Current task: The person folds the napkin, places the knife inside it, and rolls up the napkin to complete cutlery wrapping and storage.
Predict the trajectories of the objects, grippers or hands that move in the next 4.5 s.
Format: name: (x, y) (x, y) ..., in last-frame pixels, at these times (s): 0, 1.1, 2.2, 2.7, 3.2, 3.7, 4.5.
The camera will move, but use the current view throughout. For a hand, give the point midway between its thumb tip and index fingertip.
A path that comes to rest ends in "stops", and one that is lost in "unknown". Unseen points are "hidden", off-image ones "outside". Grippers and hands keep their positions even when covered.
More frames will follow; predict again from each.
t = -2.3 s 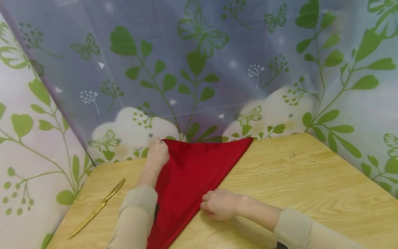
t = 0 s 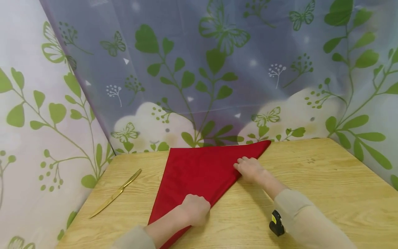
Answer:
red cloth napkin: (198, 179) (210, 183) (230, 185) (229, 186) (228, 189) stops
left hand: (201, 211) (189, 215) (187, 203) (184, 209) (187, 213) (181, 200) unknown
right hand: (238, 170) (259, 185) (279, 207) (280, 206) (279, 206) (278, 208) (295, 207)

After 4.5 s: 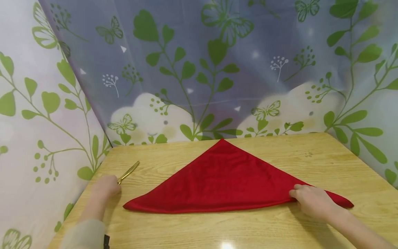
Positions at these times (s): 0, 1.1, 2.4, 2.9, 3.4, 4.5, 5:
gold table knife: hidden (120, 185) (122, 184) (129, 179) (150, 172) (215, 187) (229, 197)

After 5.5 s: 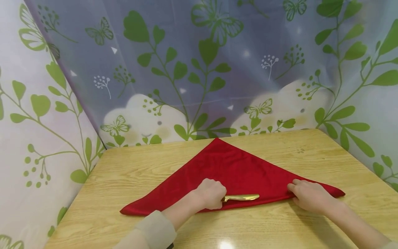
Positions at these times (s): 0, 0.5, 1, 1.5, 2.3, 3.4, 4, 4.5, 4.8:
left hand: (216, 196) (215, 198) (206, 199) (168, 209) (148, 207) (141, 189) (149, 171) (166, 165) (178, 162)
right hand: (289, 194) (288, 194) (289, 195) (289, 195) (289, 196) (275, 197) (273, 196) (273, 197) (269, 193)

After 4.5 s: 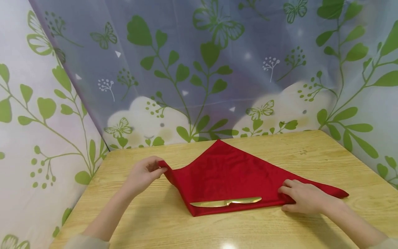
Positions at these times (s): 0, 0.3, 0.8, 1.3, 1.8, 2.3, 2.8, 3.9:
left hand: (169, 166) (181, 163) (204, 163) (220, 170) (216, 175) (205, 198) (207, 201) (209, 204)
right hand: (275, 198) (272, 194) (250, 180) (229, 172) (230, 173) (236, 177) (245, 185) (251, 197)

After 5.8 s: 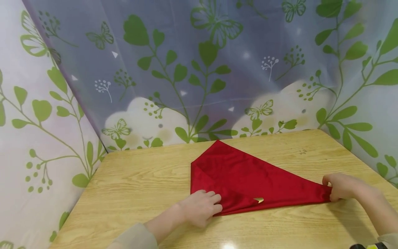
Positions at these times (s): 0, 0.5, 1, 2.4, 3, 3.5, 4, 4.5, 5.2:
left hand: (211, 208) (212, 207) (212, 207) (214, 207) (221, 192) (222, 182) (211, 185) (194, 191) (187, 205)

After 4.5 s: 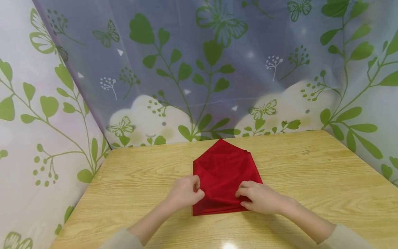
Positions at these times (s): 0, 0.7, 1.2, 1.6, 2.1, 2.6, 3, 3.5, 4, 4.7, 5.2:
left hand: (197, 188) (189, 202) (199, 200) (206, 206) (208, 207) (209, 206) (208, 202) (205, 197) (204, 194) (206, 192) (207, 188)
right hand: (237, 198) (243, 199) (249, 198) (255, 200) (256, 201) (255, 199) (255, 197) (249, 199) (249, 194) (245, 188) (245, 187)

